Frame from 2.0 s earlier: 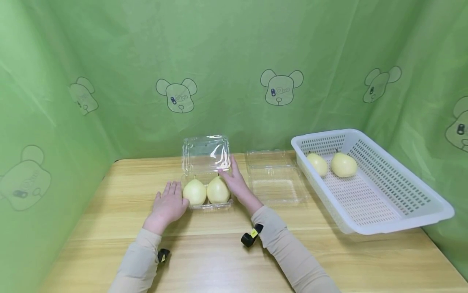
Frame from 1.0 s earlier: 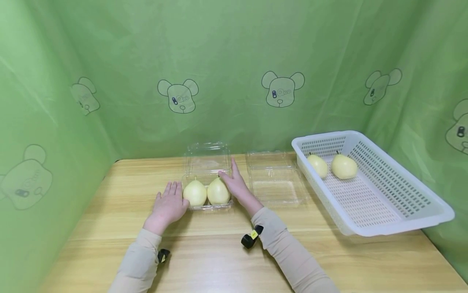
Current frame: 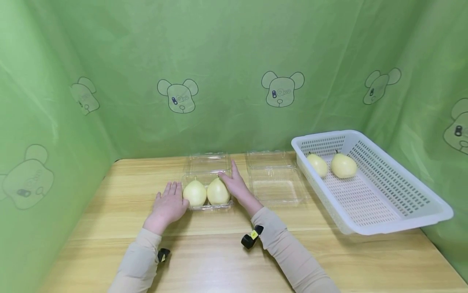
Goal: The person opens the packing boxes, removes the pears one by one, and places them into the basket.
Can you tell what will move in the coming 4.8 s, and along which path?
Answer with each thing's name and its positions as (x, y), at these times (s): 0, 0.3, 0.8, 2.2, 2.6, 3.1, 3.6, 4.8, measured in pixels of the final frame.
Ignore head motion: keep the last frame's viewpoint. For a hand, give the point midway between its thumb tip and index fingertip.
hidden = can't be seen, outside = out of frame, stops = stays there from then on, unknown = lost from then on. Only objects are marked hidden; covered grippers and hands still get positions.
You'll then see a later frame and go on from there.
pale yellow pear: (218, 192) (218, 192) (218, 192) (216, 191) (216, 191) (216, 190) (216, 186) (219, 182)

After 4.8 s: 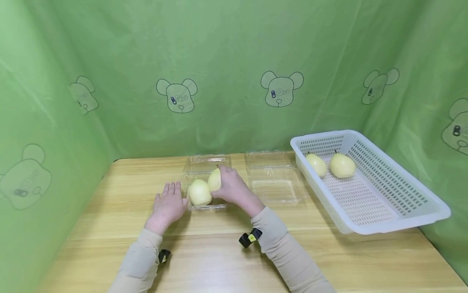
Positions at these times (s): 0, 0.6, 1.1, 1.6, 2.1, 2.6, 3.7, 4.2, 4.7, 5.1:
pale yellow pear: (218, 181) (220, 178) (225, 173) (230, 169) (242, 164) (257, 157) (294, 144) (312, 144) (325, 145) (331, 149)
right hand: (227, 179) (230, 176) (235, 171) (240, 168) (252, 162) (267, 155) (304, 142) (321, 142) (334, 142) (340, 148)

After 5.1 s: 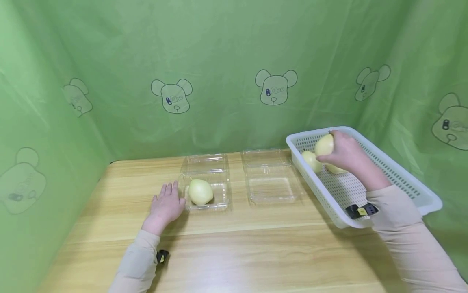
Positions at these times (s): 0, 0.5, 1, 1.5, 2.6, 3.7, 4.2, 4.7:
pale yellow pear: (325, 146) (328, 152) (329, 158) (328, 164) (325, 173) (326, 176) stops
right hand: (335, 145) (337, 150) (337, 157) (333, 163) (328, 170) unknown

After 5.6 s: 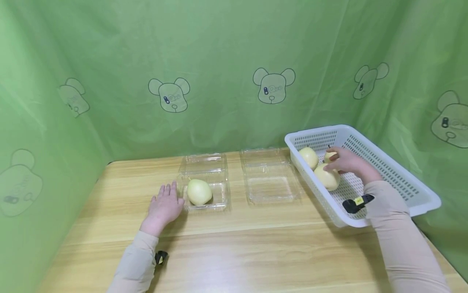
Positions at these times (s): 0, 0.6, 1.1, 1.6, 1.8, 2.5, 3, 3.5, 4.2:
right hand: (335, 159) (336, 157) (340, 147) (342, 135) (340, 133) (316, 133) (286, 141) (263, 148) (237, 159)

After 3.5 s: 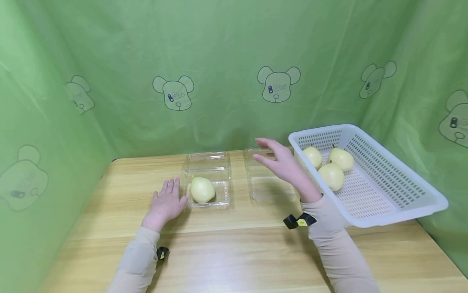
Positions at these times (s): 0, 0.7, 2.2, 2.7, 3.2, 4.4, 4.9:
right hand: (267, 147) (240, 158) (212, 184) (209, 187) (209, 188) (211, 186) (214, 185)

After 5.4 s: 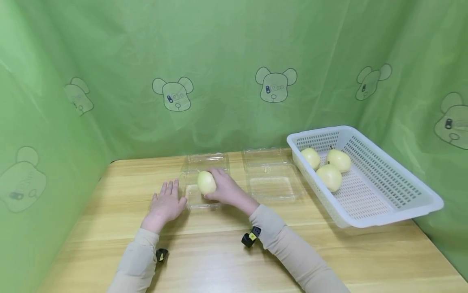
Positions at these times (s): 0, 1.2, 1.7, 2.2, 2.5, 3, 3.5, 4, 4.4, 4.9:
pale yellow pear: (207, 182) (231, 167) (245, 160) (259, 155) (269, 153) (284, 146) (299, 140) (315, 139) (325, 139) (335, 141)
right hand: (218, 182) (241, 167) (255, 161) (270, 156) (279, 153) (294, 147) (310, 141) (325, 140) (333, 139) (343, 140)

